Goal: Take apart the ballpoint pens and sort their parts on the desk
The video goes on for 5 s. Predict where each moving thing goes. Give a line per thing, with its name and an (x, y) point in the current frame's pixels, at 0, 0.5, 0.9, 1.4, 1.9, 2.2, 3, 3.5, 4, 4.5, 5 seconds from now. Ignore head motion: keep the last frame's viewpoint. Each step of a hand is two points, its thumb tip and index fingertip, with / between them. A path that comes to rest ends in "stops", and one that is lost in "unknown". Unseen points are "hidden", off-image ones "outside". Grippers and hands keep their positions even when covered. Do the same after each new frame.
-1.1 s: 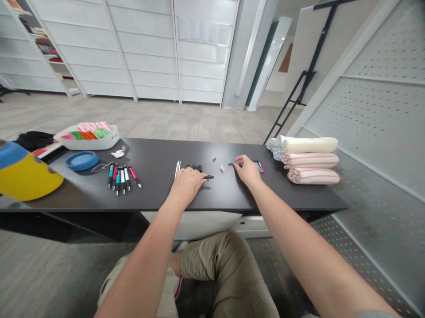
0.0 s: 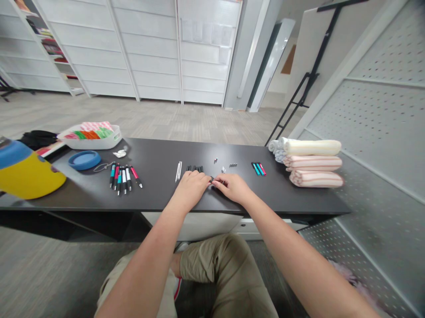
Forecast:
pink pen barrel: hidden hidden hidden hidden hidden hidden hidden (175, 170) (180, 173) (183, 174) (186, 174)
black pen grip: (211, 178) (214, 179) (216, 179) (217, 177) (217, 175) (217, 175) (221, 169) (216, 173) (203, 169) stops
black inner pen tube: hidden hidden hidden hidden hidden hidden (207, 174) (180, 165) (185, 168) (187, 167) (190, 170)
left hand: (210, 184)/(209, 182) (214, 183)/(206, 184) (216, 181)/(208, 184) (219, 180)/(207, 185) (218, 179)/(209, 181) (217, 179)/(211, 180) (215, 176)/(202, 182) (182, 167)/(177, 177) (185, 169)/(181, 175) (187, 171)/(184, 177) (191, 173)/(186, 177)
right hand: (213, 183)/(214, 186) (216, 179)/(217, 186) (218, 177)/(218, 183) (220, 174)/(220, 181) (221, 173)/(220, 178) (219, 174)/(218, 178) (226, 168)/(223, 168) (217, 176)/(220, 173) (206, 171)/(204, 170) (205, 170)/(204, 171) (206, 167)/(205, 170)

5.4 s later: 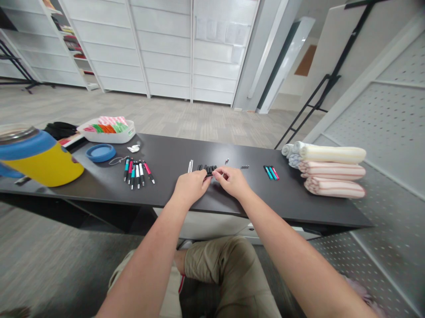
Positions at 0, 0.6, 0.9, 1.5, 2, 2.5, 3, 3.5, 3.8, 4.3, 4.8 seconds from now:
pink pen barrel: (201, 175) (207, 178) (210, 179) (210, 178) (210, 179) (210, 180) (212, 174) (214, 176) (212, 176) stops
black inner pen tube: (209, 175) (211, 176) hidden hidden hidden hidden (219, 173) (218, 174) stops
right hand: (214, 173)/(214, 177) (214, 176)/(214, 179) (213, 177)/(213, 180) (215, 174)/(216, 179) (215, 175)/(216, 180) (215, 173)/(217, 179) (221, 168)/(227, 179) (220, 170)/(227, 182) (218, 172)/(223, 183) (217, 173)/(219, 182) (215, 177)/(216, 178)

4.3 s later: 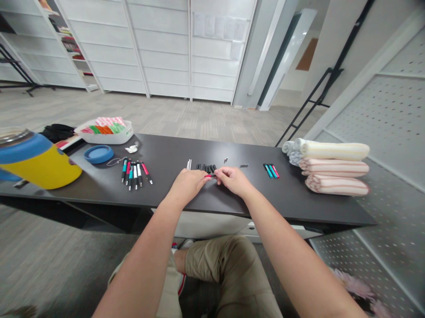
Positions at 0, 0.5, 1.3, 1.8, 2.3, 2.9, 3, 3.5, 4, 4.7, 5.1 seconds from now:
pink pen barrel: (209, 177) (208, 178) (207, 177) (208, 178) (207, 178) (199, 176) (197, 176) hidden hidden hidden hidden
black inner pen tube: (214, 177) (214, 176) (214, 176) (215, 175) (215, 176) (220, 168) (223, 166) (226, 165) (218, 169) (201, 171) (199, 173)
white ink refill: hidden hidden hidden (212, 176) (211, 176) (208, 172) (206, 171) (188, 153) (191, 154) (189, 157) (191, 160)
left hand: (210, 179)/(206, 179) (210, 179)/(206, 180) (209, 179)/(206, 180) (209, 179)/(206, 180) (209, 179)/(208, 178) (204, 175)/(205, 176) (203, 174)/(204, 175) (187, 161)/(189, 163) (189, 162)/(191, 164) (187, 164)/(190, 165) (189, 166)/(190, 167)
right hand: (214, 172)/(217, 181) (213, 177)/(214, 178) (213, 177)/(212, 175) (214, 175)/(213, 179) (214, 176)/(214, 177) (221, 167)/(222, 168) (224, 164)/(224, 166) (227, 162)/(227, 162) (218, 169)/(220, 169) (202, 173)/(199, 169) (201, 173)/(198, 174)

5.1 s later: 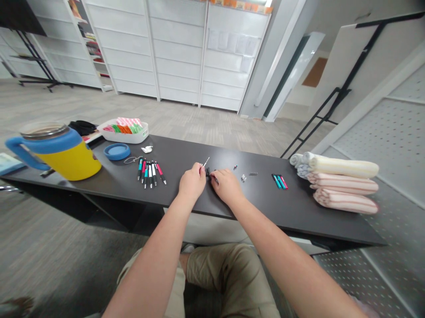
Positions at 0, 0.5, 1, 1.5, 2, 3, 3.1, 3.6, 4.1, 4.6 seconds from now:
pink pen barrel: hidden hidden (203, 173) (205, 174) (206, 175) (219, 186) (219, 185) (220, 186) stops
white ink refill: (205, 163) (206, 165) (212, 165) (218, 172) (215, 168) (229, 179) (230, 179) (231, 180) (231, 180) (233, 184)
left hand: (203, 169)/(204, 171) (204, 169)/(204, 171) (208, 171)/(210, 174) (214, 175)/(215, 179) (211, 174)/(213, 176) (225, 184)/(226, 188) (225, 184)/(225, 188) (226, 185)/(225, 188) (227, 184)/(225, 188) (229, 187)/(229, 189)
right hand: (213, 177)/(210, 178) (212, 179)/(209, 179) (217, 172)/(216, 169) (226, 167)/(224, 171) (240, 184)/(241, 185) (236, 184)/(235, 185) (235, 185)/(234, 186) (235, 186)/(231, 183) (234, 187)/(231, 183) (238, 182)/(236, 184)

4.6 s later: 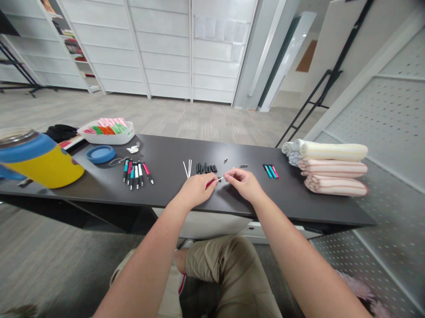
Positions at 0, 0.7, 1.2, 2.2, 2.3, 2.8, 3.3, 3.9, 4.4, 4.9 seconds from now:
pink pen barrel: (210, 183) hidden hidden hidden (196, 166) (212, 173) (214, 173) (229, 175) (227, 179) (252, 176)
white ink refill: (220, 178) (227, 172) (194, 173) (195, 170) (196, 166) stops
left hand: (216, 182)/(217, 184) (213, 177)/(214, 181) (170, 157)/(174, 158) (186, 157)/(188, 160) (191, 156)/(193, 160) (210, 166)/(208, 170) (210, 170)/(213, 174) (212, 173)/(212, 171) (215, 174)/(215, 171) (214, 170)/(214, 171)
right hand: (225, 176)/(225, 178) (237, 167)/(237, 169) (193, 186)/(191, 186) (198, 179)/(192, 177) (200, 180)/(197, 176) (216, 177)/(216, 172) (223, 171)/(222, 169) (239, 167)/(234, 169) (215, 176)/(214, 175) (240, 171)/(241, 173)

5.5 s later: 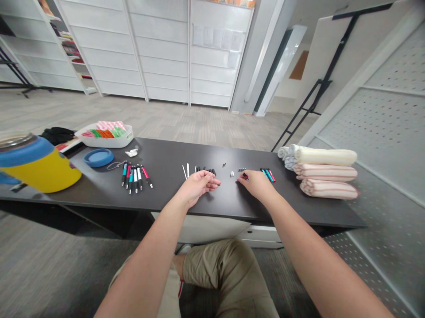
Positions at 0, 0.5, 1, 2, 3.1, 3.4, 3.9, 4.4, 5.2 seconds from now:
right hand: (239, 179)/(240, 180) (237, 174)/(238, 175) (236, 176)/(237, 177) (238, 175)/(234, 172) (244, 176)/(243, 176) (241, 180)/(240, 180) (239, 180)/(241, 179) (237, 180)/(239, 181) (235, 179)/(237, 180)

